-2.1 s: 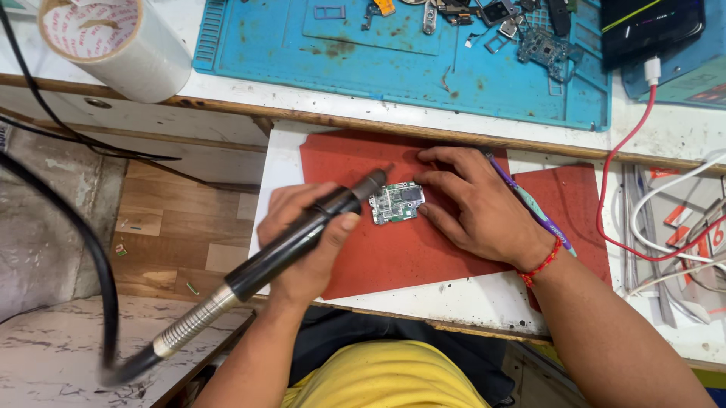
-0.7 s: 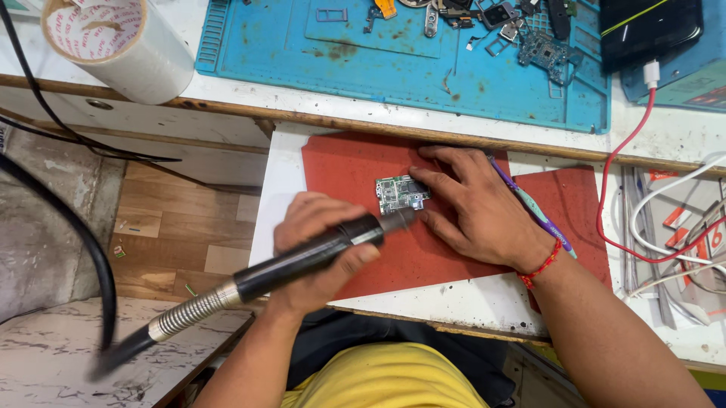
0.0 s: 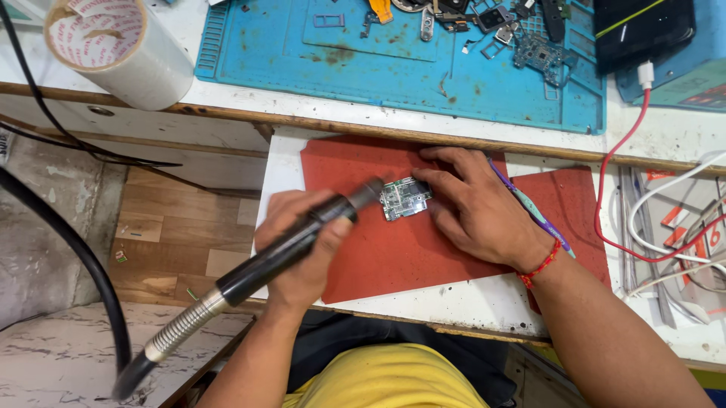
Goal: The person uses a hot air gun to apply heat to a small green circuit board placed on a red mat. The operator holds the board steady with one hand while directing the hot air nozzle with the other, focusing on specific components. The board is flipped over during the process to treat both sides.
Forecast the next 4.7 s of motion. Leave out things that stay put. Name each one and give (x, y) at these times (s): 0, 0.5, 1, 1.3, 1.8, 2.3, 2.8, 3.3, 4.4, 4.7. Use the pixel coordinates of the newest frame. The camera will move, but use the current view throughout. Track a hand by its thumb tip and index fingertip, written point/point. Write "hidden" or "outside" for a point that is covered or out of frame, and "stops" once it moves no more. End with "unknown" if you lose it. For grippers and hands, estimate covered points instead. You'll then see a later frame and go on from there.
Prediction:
black hot air gun: (284, 252) (284, 250) (286, 247) (296, 254) (296, 253) (289, 250) (282, 247) (282, 244) (295, 254) (305, 261)
left hand: (348, 223)/(335, 202) (352, 225)/(337, 206) (350, 218)/(332, 196) (367, 241)/(354, 214) (366, 238)/(354, 215) (358, 231)/(341, 208) (348, 218)/(334, 201) (344, 216)/(327, 194) (365, 244)/(351, 215) (373, 250)/(351, 220)

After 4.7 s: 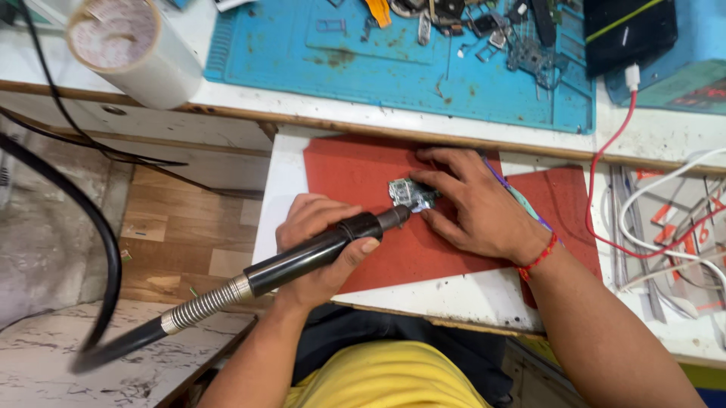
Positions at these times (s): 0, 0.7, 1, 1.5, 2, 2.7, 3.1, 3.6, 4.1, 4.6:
black hot air gun: (311, 254) (296, 241) (303, 243) (294, 242) (305, 243) (293, 241) (303, 244) (306, 248) (309, 248) (315, 252)
left hand: (377, 243)/(356, 215) (359, 225)/(351, 203) (368, 228)/(352, 203) (360, 226)/(349, 202) (371, 233)/(357, 204) (356, 218)/(340, 198) (368, 227)/(355, 207) (372, 232)/(357, 209) (374, 233)/(360, 208) (385, 250)/(370, 214)

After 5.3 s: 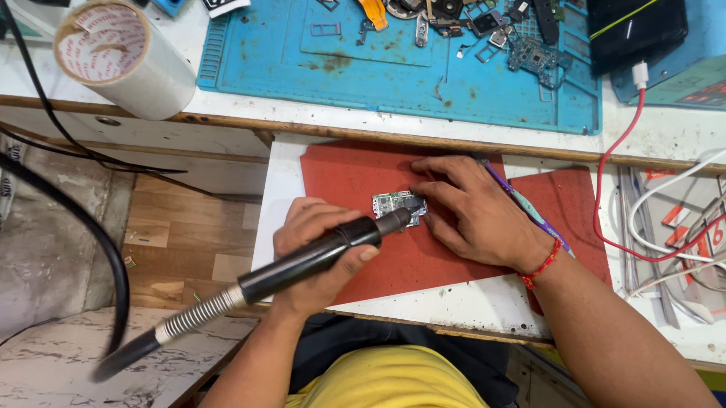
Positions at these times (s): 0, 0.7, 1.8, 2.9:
black hot air gun: (306, 261) (291, 251) (305, 264) (304, 258)
left hand: (379, 252)/(360, 217) (358, 232)/(341, 205) (373, 255)/(360, 225) (370, 247)/(360, 224)

